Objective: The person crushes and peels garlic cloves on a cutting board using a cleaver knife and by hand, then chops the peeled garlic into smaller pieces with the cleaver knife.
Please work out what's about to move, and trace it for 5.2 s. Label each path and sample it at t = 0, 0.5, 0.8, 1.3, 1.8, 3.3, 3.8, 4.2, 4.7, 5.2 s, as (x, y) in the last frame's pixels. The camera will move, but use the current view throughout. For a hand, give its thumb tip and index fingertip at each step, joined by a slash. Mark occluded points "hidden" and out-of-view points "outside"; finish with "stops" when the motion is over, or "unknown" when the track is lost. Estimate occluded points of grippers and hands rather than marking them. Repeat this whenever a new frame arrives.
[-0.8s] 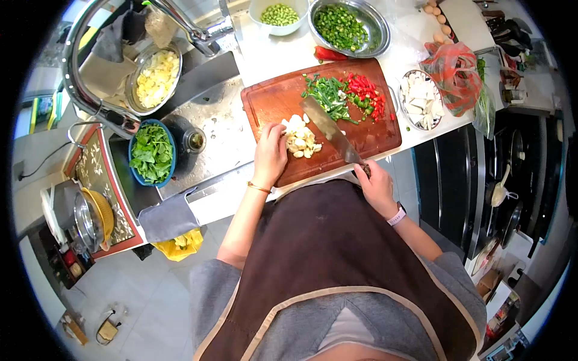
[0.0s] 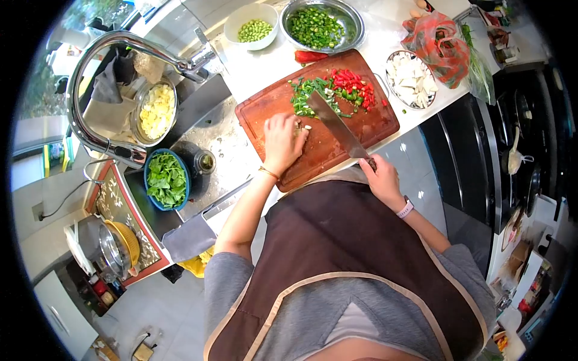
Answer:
steel cleaver with wooden handle: (339, 129) (307, 132) (295, 132) (292, 135) (286, 131) (297, 130) (293, 119) (294, 115) (290, 120) (286, 124)
pile of peeled garlic: (300, 128) (290, 138) (291, 137) (289, 135) (289, 135) (293, 136) (292, 137) (293, 137) (295, 137) (296, 133)
left hand: (304, 132)/(299, 118) (272, 129)/(273, 125) (273, 128)/(274, 126) (272, 143)/(270, 136) (275, 142)/(271, 139) (275, 123)/(271, 122) (274, 125)/(272, 123) (277, 117)/(274, 113) (280, 127)/(279, 126) (284, 129)/(281, 128)
right hand: (362, 160)/(370, 166) (333, 159)/(344, 161) (320, 154)/(331, 156) (324, 157)/(336, 157) (317, 154)/(329, 153) (327, 153)/(337, 154) (323, 139)/(333, 143) (323, 135)/(332, 138) (318, 140)/(328, 141) (314, 142)/(324, 143)

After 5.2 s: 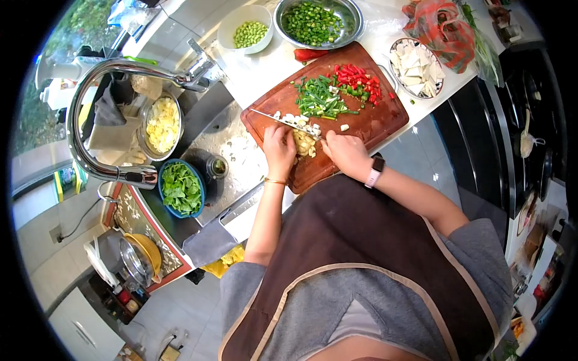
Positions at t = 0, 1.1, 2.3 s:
steel cleaver with wooden handle: (293, 128) (318, 145) (315, 151)
pile of peeled garlic: (303, 135) (284, 123) (284, 123)
left hand: (291, 133)/(288, 132) (241, 168)/(240, 161) (238, 182)/(219, 175)
right hand: (323, 144)/(333, 144) (347, 133)/(354, 124) (329, 137)/(329, 133)

